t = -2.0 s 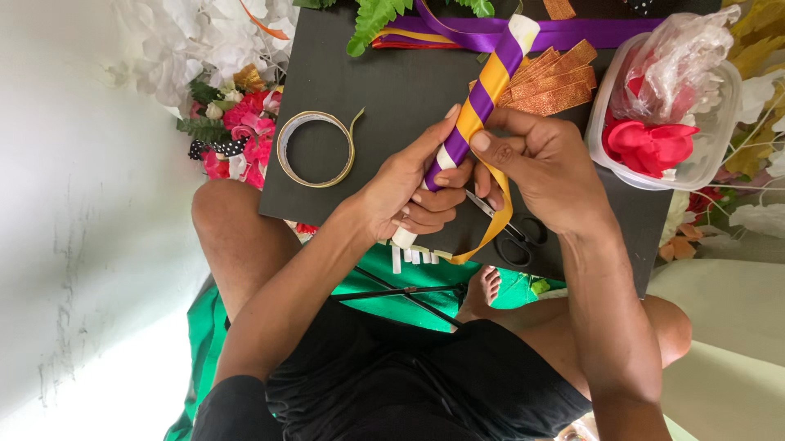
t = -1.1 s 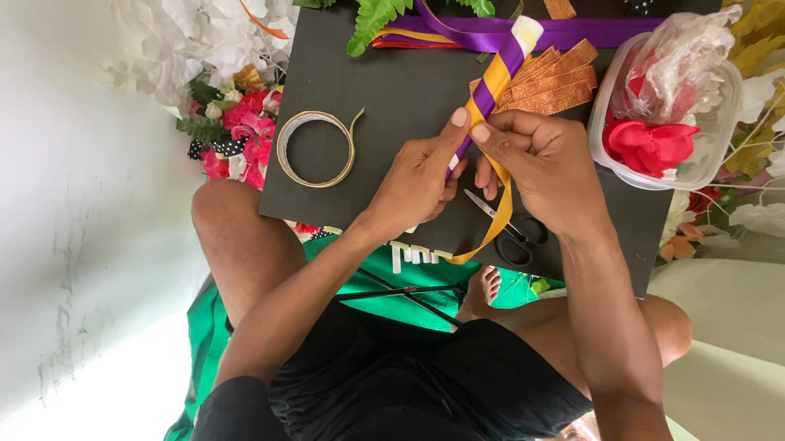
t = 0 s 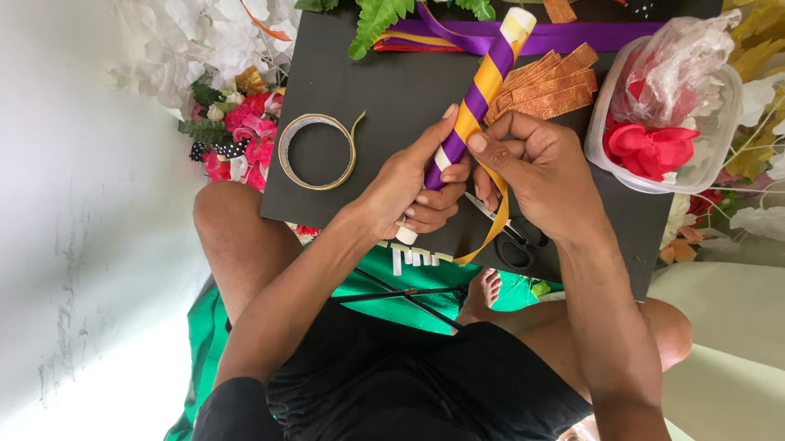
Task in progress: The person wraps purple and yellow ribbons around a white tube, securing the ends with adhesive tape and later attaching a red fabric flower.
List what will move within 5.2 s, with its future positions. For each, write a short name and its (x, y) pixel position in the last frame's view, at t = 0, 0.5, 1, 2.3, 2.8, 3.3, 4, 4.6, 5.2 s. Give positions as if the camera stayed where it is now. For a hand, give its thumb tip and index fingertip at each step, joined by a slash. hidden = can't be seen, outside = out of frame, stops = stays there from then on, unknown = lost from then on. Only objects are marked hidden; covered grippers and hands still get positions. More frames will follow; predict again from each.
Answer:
white tube with purple spiral wrap: (464, 125) (469, 127) (473, 114) (470, 114) (476, 115) (488, 106) (473, 91) (476, 93) (483, 102)
yellow satin ribbon: (491, 169) (489, 164) (489, 160) (474, 140) (471, 129) (482, 121) (472, 119) (470, 117) (471, 124)
left hand: (442, 99)/(445, 175) (450, 100)/(459, 184) (457, 117)/(458, 182) (443, 102)/(444, 177) (449, 107)/(449, 185) (464, 121)/(462, 182) (447, 101)/(451, 171) (439, 99)/(445, 172) (446, 107)/(442, 180)

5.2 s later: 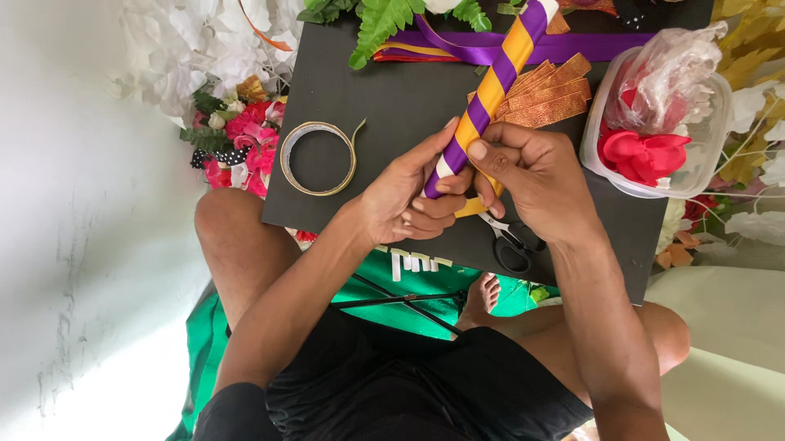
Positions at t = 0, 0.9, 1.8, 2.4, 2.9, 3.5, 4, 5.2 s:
white tube with purple spiral wrap: (480, 110) (475, 91) (481, 91) (486, 89) (490, 91) (499, 90) (479, 83) (487, 88)
left hand: (444, 115)/(441, 186) (445, 111)/(452, 177) (439, 110)/(441, 178) (440, 111)/(442, 179) (444, 118)/(441, 185) (458, 126)/(474, 188) (442, 116)/(450, 182) (441, 113)/(443, 181)
right hand: (472, 148)/(461, 150) (472, 144)/(470, 152) (468, 145)/(471, 158) (471, 149)/(475, 158) (468, 151)/(458, 157) (483, 139)/(474, 141) (476, 144)/(473, 157) (470, 147)/(468, 144)

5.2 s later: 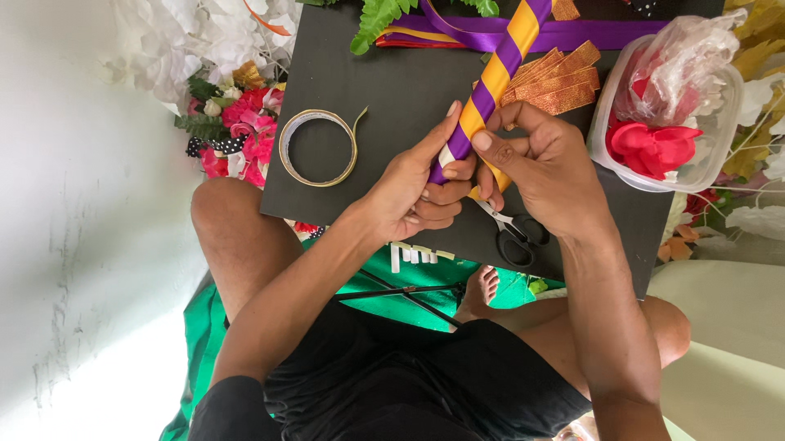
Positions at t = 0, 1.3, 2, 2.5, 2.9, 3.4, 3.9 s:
white tube with purple spiral wrap: (495, 76) (479, 66) (482, 78) (494, 80) (484, 93) (443, 77) (403, 64)
yellow satin ribbon: (473, 119) (468, 113) (468, 117) (473, 123) (480, 111) (449, 98) (426, 88)
left hand: (447, 101)/(447, 172) (442, 98)/(452, 163) (444, 97)/(453, 164) (450, 107)/(453, 175) (489, 150)/(480, 139) (467, 122)/(466, 127) (450, 101)/(457, 106)
right hand: (476, 138)/(474, 135) (481, 133)/(477, 146) (475, 135)/(473, 145) (475, 142)/(463, 141) (479, 165)/(469, 166) (489, 126)/(499, 107) (459, 130)/(458, 115)

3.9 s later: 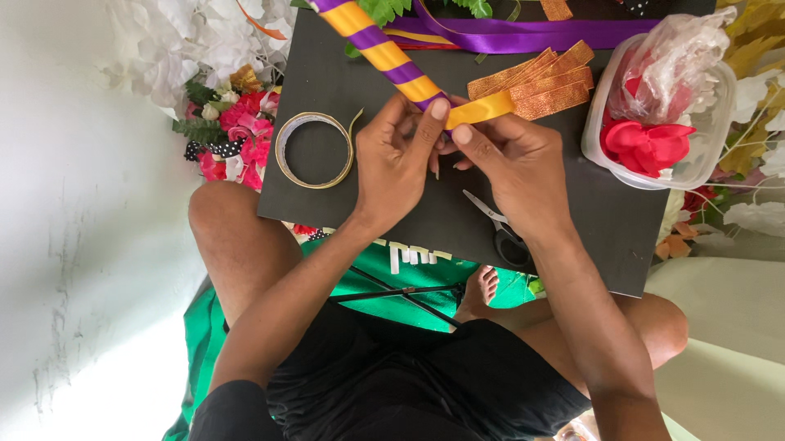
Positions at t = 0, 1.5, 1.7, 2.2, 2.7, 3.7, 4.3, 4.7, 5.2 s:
white tube with purple spiral wrap: (396, 66) (408, 112) (408, 114) (404, 113) (404, 117) (406, 124) (410, 125) (407, 127) (414, 126)
yellow satin ribbon: (420, 89) (402, 109) (402, 111) (394, 109) (397, 114) (401, 123) (402, 124) (401, 125) (408, 124)
left hand: (443, 102)/(450, 106) (448, 112)/(458, 109) (448, 110)/(457, 109) (452, 112)/(451, 119) (453, 118)/(454, 114) (454, 128)/(454, 119) (456, 123)/(456, 127) (456, 130)/(456, 126) (458, 125)/(461, 117)
right hand: (453, 130)/(452, 115) (470, 114)/(470, 118) (473, 119)/(475, 125) (474, 120)/(472, 124) (472, 119)/(470, 124) (474, 118)/(475, 118) (475, 123)/(478, 122) (477, 120)/(477, 120) (478, 118)/(483, 126)

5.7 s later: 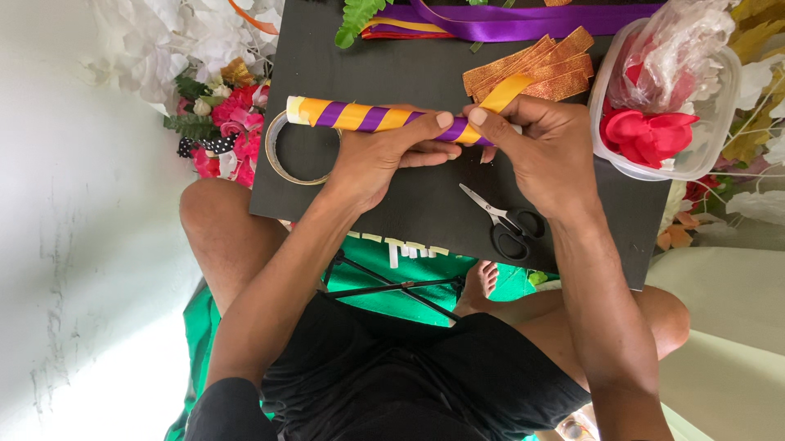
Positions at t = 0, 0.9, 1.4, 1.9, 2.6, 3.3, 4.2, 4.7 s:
white tube with purple spiral wrap: (402, 121) (399, 125) (399, 126) (399, 122) (394, 123) (388, 125) (383, 126) (391, 129)
left hand: (452, 120)/(451, 121) (454, 120)/(453, 114) (456, 124)/(455, 110) (452, 108)/(445, 111) (455, 115)/(452, 105) (456, 117)/(450, 107) (452, 135)/(450, 112) (456, 156)/(458, 110)
right hand: (467, 111)/(472, 120) (476, 108)/(475, 112) (478, 108)/(476, 121) (475, 107)/(475, 117) (480, 105)/(479, 112) (480, 103)/(484, 114) (478, 113)/(476, 115) (490, 120)/(485, 129)

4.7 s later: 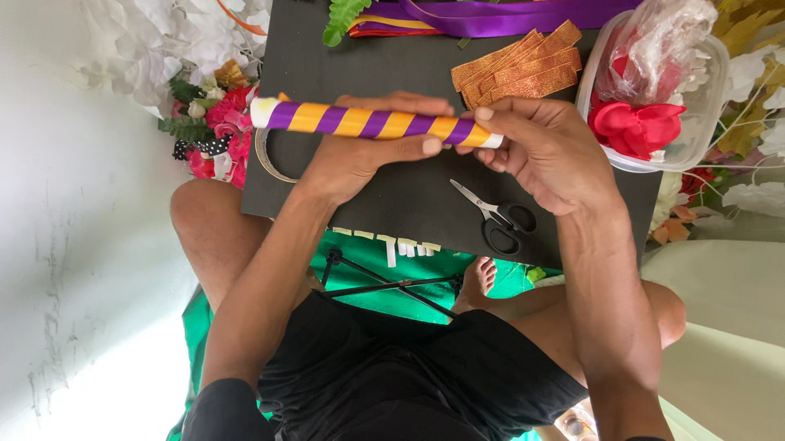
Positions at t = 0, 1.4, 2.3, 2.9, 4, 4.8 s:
white tube with purple spiral wrap: (378, 125) (332, 138) (349, 150) (355, 152) (358, 151) (359, 142)
yellow satin ribbon: (395, 125) (336, 136) (352, 150) (358, 152) (360, 151) (361, 142)
small piece of pale tape: (432, 246) (432, 246) (430, 247) (452, 146) (451, 136) (455, 129)
left hand: (443, 150)/(443, 104) (416, 125)/(401, 113) (431, 148)/(408, 145) (435, 153)/(416, 147) (439, 150)/(418, 142) (447, 142)/(429, 126)
right hand: (476, 114)/(471, 122) (464, 156)/(467, 162) (436, 248)/(433, 257) (457, 150)/(465, 148) (449, 145)/(459, 142) (459, 133)/(459, 128)

